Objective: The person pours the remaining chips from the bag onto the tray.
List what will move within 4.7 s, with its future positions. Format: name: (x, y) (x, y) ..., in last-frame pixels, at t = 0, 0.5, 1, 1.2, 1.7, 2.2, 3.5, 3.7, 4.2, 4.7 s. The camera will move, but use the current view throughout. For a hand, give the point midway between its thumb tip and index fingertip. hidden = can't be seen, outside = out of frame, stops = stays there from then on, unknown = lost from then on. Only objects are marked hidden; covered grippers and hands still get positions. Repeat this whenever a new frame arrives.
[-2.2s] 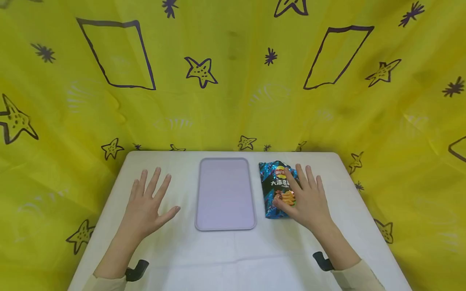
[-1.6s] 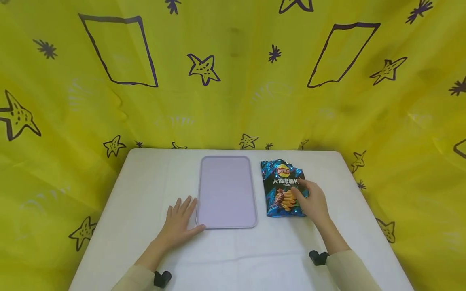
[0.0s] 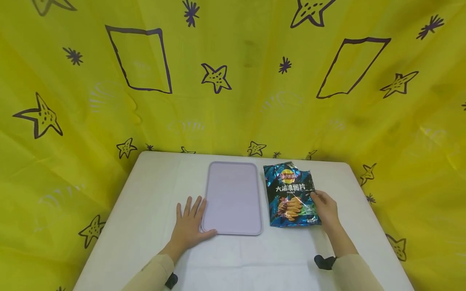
blue Lay's chip bag: (291, 196) (283, 190) (273, 187) (267, 189) (262, 189) (261, 190) (262, 196) stops
right hand: (317, 192) (307, 185) (293, 182) (289, 181) (282, 177) (275, 178) (262, 183) (261, 183) (258, 181) (255, 181)

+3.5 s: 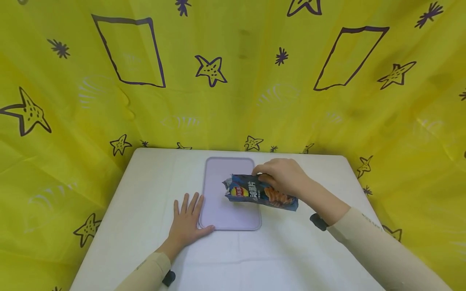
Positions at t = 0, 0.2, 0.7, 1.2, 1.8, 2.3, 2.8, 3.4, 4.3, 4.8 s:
right hand: (260, 178) (258, 178) (255, 176) (252, 176) (251, 174) (250, 173) (248, 174) (248, 176) (252, 179) (254, 182)

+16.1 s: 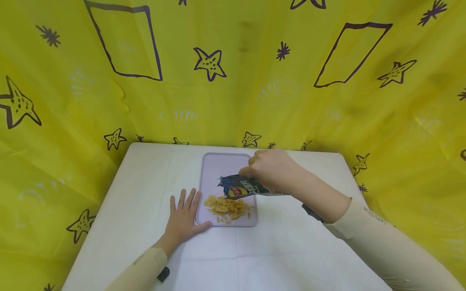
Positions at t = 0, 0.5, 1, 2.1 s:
blue Lay's chip bag: (248, 186) (248, 187) (260, 195) (291, 186)
right hand: (256, 175) (257, 175) (263, 176) (319, 184)

